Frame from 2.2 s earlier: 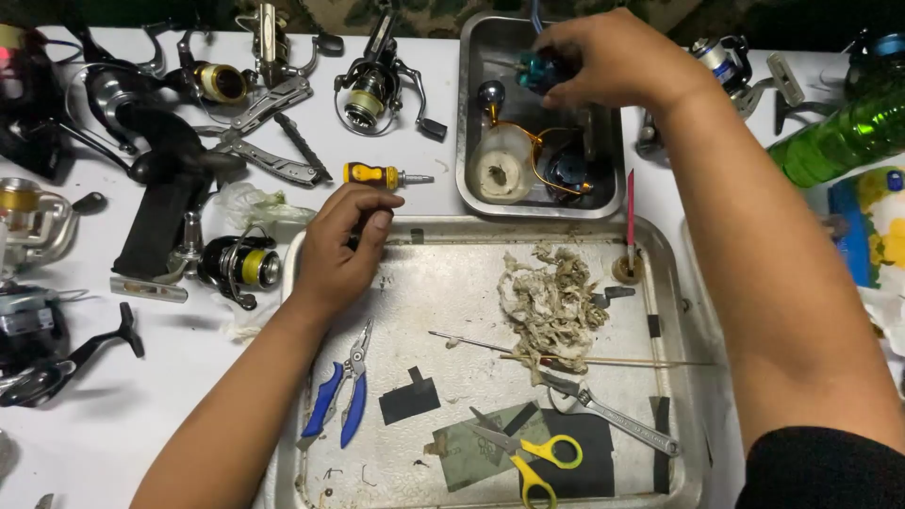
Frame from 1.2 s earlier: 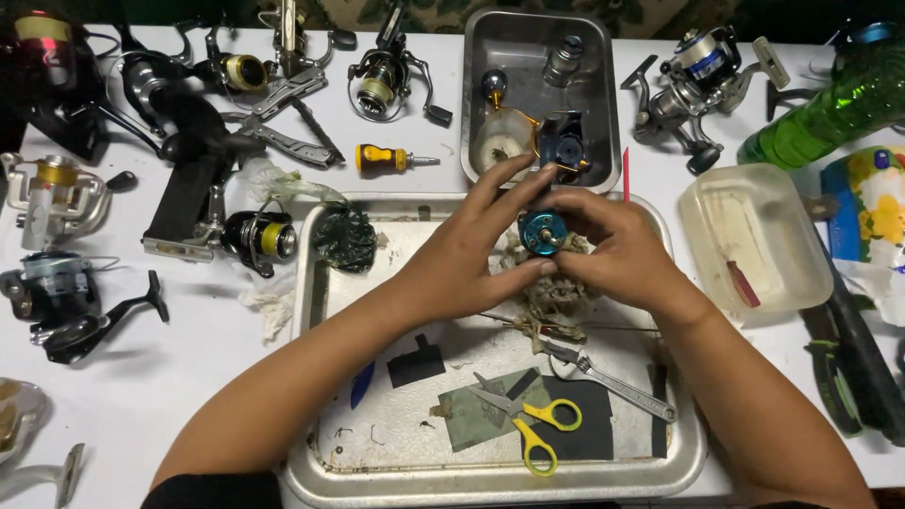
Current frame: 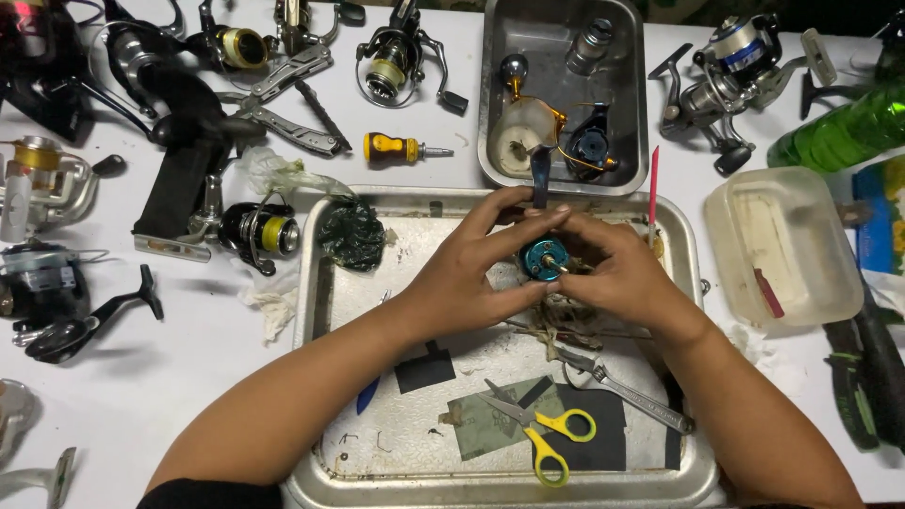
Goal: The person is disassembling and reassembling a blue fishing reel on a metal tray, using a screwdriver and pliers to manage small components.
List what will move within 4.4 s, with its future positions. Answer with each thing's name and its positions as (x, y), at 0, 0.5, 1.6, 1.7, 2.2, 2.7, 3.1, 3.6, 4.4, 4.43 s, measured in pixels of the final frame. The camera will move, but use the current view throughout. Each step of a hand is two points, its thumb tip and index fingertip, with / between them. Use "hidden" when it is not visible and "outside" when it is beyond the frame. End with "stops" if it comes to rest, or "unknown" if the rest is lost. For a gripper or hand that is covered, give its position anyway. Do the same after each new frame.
blue fishing reel body: (543, 252) (523, 242) (504, 211) (507, 213) (518, 231) (522, 237) (523, 234) (530, 244) stops
small tissue scrap: hidden hidden (607, 205) (611, 200) (543, 217) (546, 248) (538, 247) (554, 243) stops
left hand: (548, 285)/(560, 213) (541, 281)/(543, 202) (524, 239)/(522, 196) (527, 242)/(528, 198) (534, 262)/(534, 208) (540, 267)/(539, 211) (534, 260)/(538, 209) (547, 278)/(547, 220) stops
right hand: (545, 281)/(540, 218) (582, 260)/(575, 216) (608, 213)/(613, 212) (616, 208)/(623, 206) (546, 248)/(544, 245) (546, 259)/(547, 260) (541, 261)/(536, 253) (558, 250)/(559, 244) (552, 256)/(554, 241) (552, 256)/(555, 242)

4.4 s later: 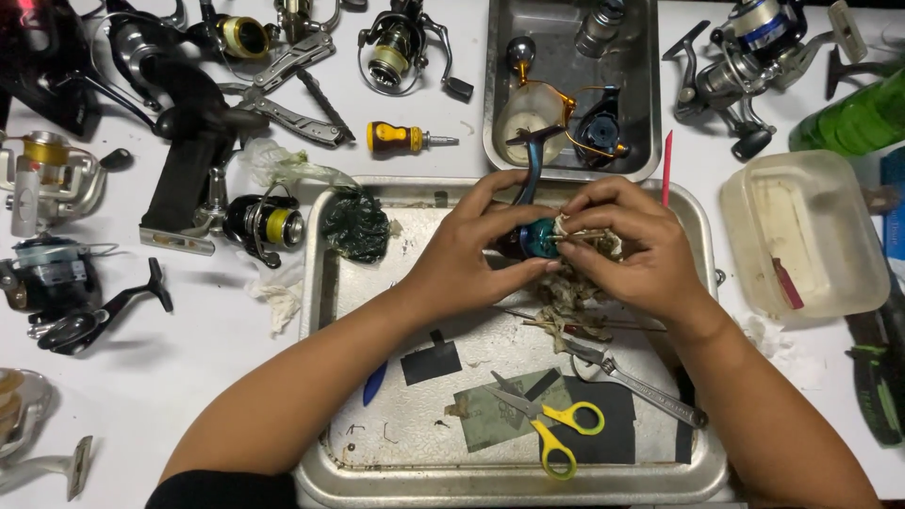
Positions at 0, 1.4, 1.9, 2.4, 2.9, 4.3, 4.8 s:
blue fishing reel body: (533, 235) (544, 260) (535, 231) (534, 224) (540, 229) stops
small tissue scrap: (563, 226) (542, 243) (553, 216) (554, 230) (556, 245) (601, 222) (597, 213)
left hand: (549, 266)/(551, 212) (542, 287)/(552, 208) (545, 265)/(527, 179) (551, 256)/(516, 171) (545, 266)/(518, 175) (554, 266)/(541, 193) (544, 269)/(541, 219)
right hand: (558, 246)/(561, 231) (554, 260)/(551, 252) (565, 241)/(563, 230) (558, 242)/(550, 241) (570, 254)/(568, 256) (605, 228)/(611, 223) (602, 219)/(604, 198)

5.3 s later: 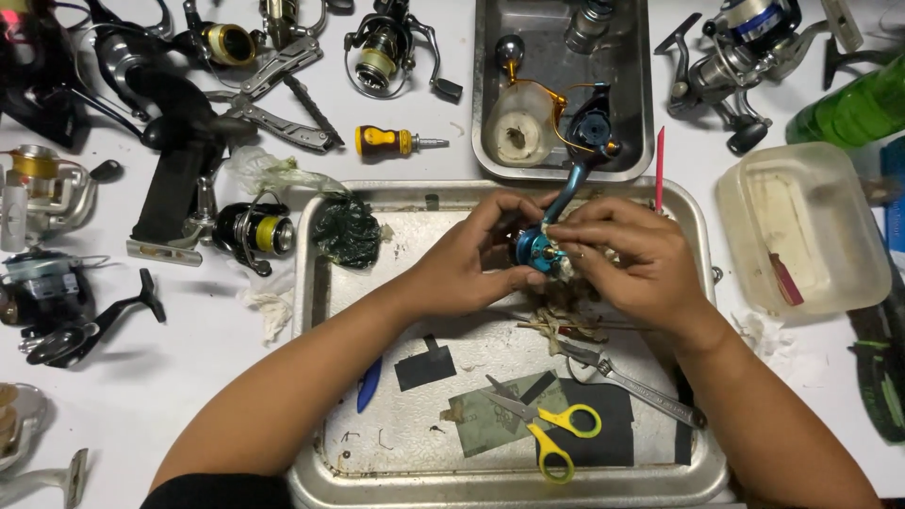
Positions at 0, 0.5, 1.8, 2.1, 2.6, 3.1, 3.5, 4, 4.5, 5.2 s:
blue fishing reel body: (536, 246) (536, 248) (531, 246) (520, 235) (523, 229) (514, 219) (509, 218) (516, 229) (491, 190) (486, 223)
small tissue scrap: (557, 252) (557, 257) (560, 248) (548, 245) (545, 236) (540, 231) hidden hidden hidden hidden
left hand: (545, 280)/(538, 216) (543, 279)/(538, 209) (539, 280)/(526, 176) (544, 273)/(512, 160) (545, 266)/(496, 150) (526, 246)/(497, 145) (531, 245)/(496, 148) (534, 257)/(496, 160) (510, 214)/(489, 140) (447, 182)/(513, 160)
right hand: (564, 245)/(557, 234) (559, 251)/(550, 232) (559, 237)/(568, 227) (549, 248)/(549, 244) (555, 242)/(553, 243) (547, 256)/(537, 248) (547, 254)/(530, 235) (548, 246)/(534, 239) (571, 220)/(569, 209) (592, 208)/(587, 216)

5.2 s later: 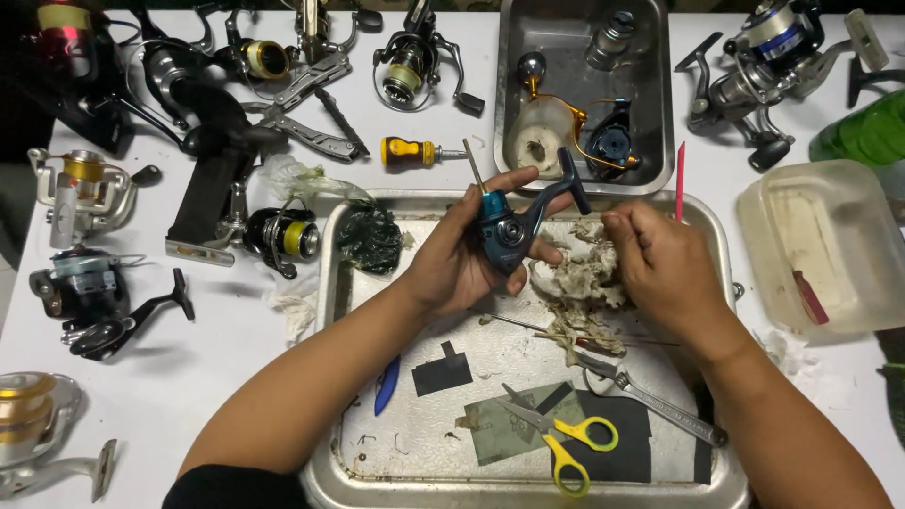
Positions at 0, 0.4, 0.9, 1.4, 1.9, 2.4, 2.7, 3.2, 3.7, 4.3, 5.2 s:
blue fishing reel body: (509, 230) (507, 232) (493, 245) (504, 255) (515, 257) (522, 258) (525, 258) (530, 253) (565, 266) (542, 264) (518, 233)
left hand: (473, 189)/(537, 170) (461, 179)/(535, 164) (448, 187)/(540, 168) (445, 209)/(551, 191) (555, 288)/(572, 217) (563, 294)/(570, 200) (515, 241)/(564, 192) (487, 197)/(566, 197) (463, 191)/(560, 184) (553, 287)/(553, 286) (497, 195)/(554, 201)
right hand: (614, 218)/(608, 226) (587, 254)/(571, 236) (578, 263)/(570, 255) (608, 242)/(585, 210) (598, 240)/(591, 220) (600, 234)/(597, 216) (610, 220)/(598, 214) (592, 185)/(607, 226) (611, 170)/(640, 216) (518, 208)/(525, 157) (594, 279)/(609, 286)

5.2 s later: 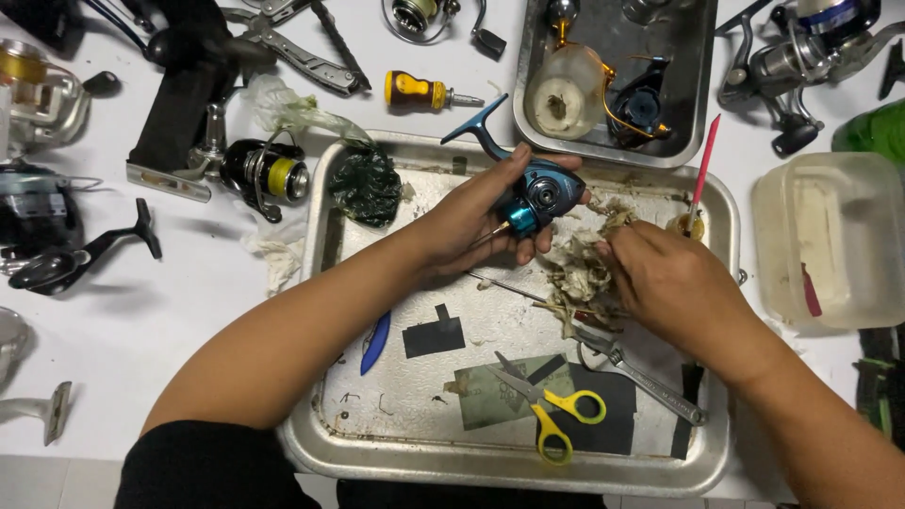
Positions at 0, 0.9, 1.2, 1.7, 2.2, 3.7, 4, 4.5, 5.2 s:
blue fishing reel body: (539, 194) (541, 188) (546, 198) (547, 240) (584, 209) (489, 143) (492, 152) (491, 154) (515, 185)
crumpled dirty rag wad: (585, 260) (585, 260) (585, 260) (585, 260) (585, 260) (599, 206) (611, 218) stops
dirty rag strip: hidden hidden hidden hidden hidden (563, 298) (563, 298) (595, 287) (599, 291)
long red-handled screwdriver: (537, 300) (537, 300) (537, 300) (537, 300) (537, 300) (537, 300) (537, 300) (537, 300) (672, 278)
left hand: (524, 149)/(580, 162) (518, 145)/(574, 150) (529, 153)/(581, 163) (544, 184)/(591, 238) (547, 182)/(584, 134) (527, 164)/(515, 101) (537, 170)/(535, 106) (537, 170)/(539, 117) (555, 203)/(569, 169)
right hand: (607, 251)/(622, 259) (619, 273)/(610, 265) (632, 257)/(630, 217) (586, 272)/(557, 212) (585, 248)/(590, 186) (601, 254)/(598, 218) (589, 329)/(592, 306) (621, 269)/(622, 252) (698, 310)/(692, 281)

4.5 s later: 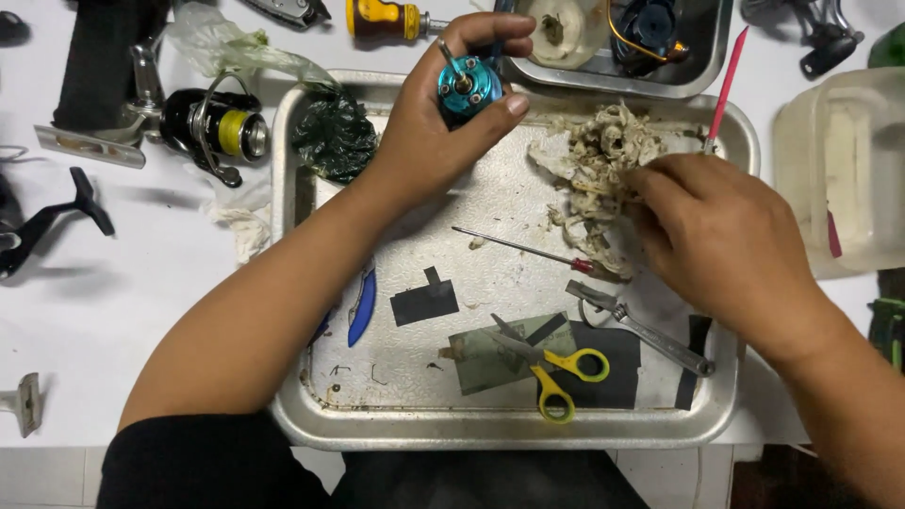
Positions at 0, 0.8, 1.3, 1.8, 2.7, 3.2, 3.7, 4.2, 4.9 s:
blue fishing reel body: (468, 85) (500, 123) (523, 163) (529, 171) (530, 173) (521, 155) (522, 178) stops
long red-handled screwdriver: (552, 256) (682, 224) (803, 184) (752, 198) (739, 212) (688, 220) (628, 233) (625, 235) (617, 233)
left hand: (525, 102)/(525, 32) (547, 143)/(563, 100) (563, 189)/(561, 167) (564, 198)/(565, 168) (562, 194)/(566, 165) (531, 174)/(534, 145) (536, 206)/(528, 185) (530, 206)/(527, 186) (521, 208)/(520, 185)
right hand: (623, 216)/(624, 197) (709, 258)/(703, 225) outside/(853, 171) (878, 218)/(858, 181) (822, 241)/(841, 204) (735, 249)/(700, 210) (692, 287)/(652, 236) (708, 280)/(650, 245) (707, 273)/(648, 247)

